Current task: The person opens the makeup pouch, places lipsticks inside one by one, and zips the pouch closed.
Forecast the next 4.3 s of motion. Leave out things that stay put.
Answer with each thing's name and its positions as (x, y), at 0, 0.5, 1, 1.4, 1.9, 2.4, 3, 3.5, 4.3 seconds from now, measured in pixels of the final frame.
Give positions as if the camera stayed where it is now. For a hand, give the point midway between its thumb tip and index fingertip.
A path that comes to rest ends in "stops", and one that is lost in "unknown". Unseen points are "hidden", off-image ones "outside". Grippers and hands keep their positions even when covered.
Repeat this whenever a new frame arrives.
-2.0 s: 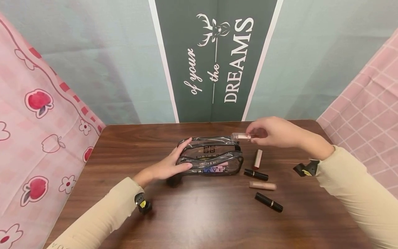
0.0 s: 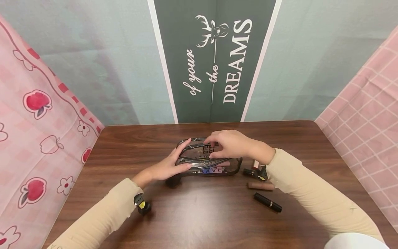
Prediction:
right hand: (211, 151) (211, 152) (212, 152) (212, 152) (214, 149) (226, 144) (242, 139) (254, 140) (260, 147)

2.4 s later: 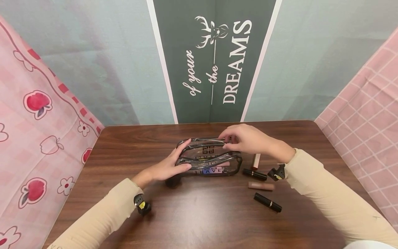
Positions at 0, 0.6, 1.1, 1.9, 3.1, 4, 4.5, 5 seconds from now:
slim rose-gold lipstick: (256, 161) (256, 161) (256, 161) (256, 161) (256, 162) (254, 161) (254, 159) (256, 153)
right hand: (226, 144) (241, 139) (253, 140) (259, 147) (263, 160) (262, 162) (263, 160) (266, 153)

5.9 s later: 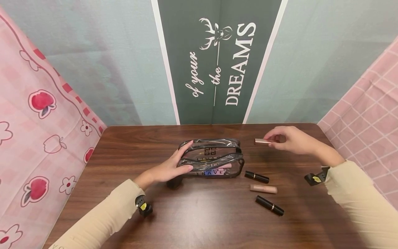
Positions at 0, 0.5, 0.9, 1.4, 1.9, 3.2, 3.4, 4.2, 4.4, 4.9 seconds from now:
slim rose-gold lipstick: (264, 141) (267, 138) (266, 137) (261, 136) (252, 138) (226, 144) (221, 147) (211, 150) stops
right hand: (273, 144) (277, 141) (276, 140) (270, 139) (261, 140) (234, 147) (229, 149) (220, 151) stops

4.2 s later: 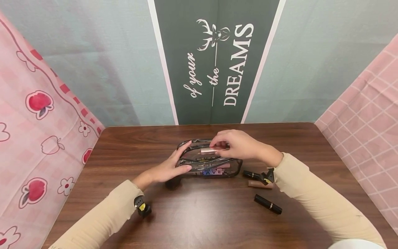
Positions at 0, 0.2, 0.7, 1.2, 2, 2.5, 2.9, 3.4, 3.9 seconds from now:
slim rose-gold lipstick: (210, 150) (208, 150) (207, 149) (207, 153) (206, 159) stops
right hand: (218, 152) (216, 151) (215, 151) (214, 153) (215, 153) (217, 152) (222, 152) (231, 152) (247, 157)

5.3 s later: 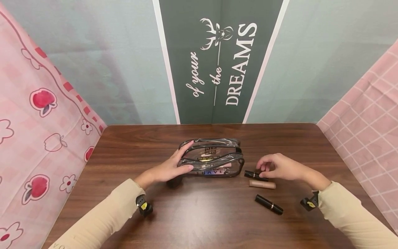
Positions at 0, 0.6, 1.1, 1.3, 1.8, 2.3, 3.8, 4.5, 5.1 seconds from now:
black lipstick with gold band: (256, 176) (256, 176) (256, 176) (256, 176) (257, 176) (259, 170) (267, 153) (268, 149) (263, 146)
right hand: (264, 175) (263, 178) (263, 177) (263, 178) (263, 178) (266, 172) (274, 155) (276, 151) (271, 148)

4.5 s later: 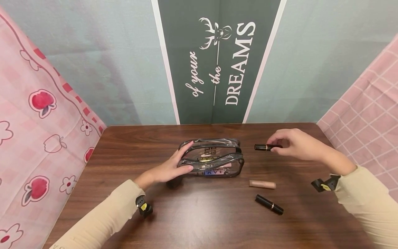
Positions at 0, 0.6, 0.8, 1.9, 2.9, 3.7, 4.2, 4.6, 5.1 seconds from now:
black lipstick with gold band: (268, 147) (263, 144) (261, 143) (236, 143) (213, 150) (210, 150) (210, 158) stops
right hand: (276, 149) (271, 146) (269, 145) (242, 145) (219, 151) (215, 152) (213, 151) (215, 151) (219, 151)

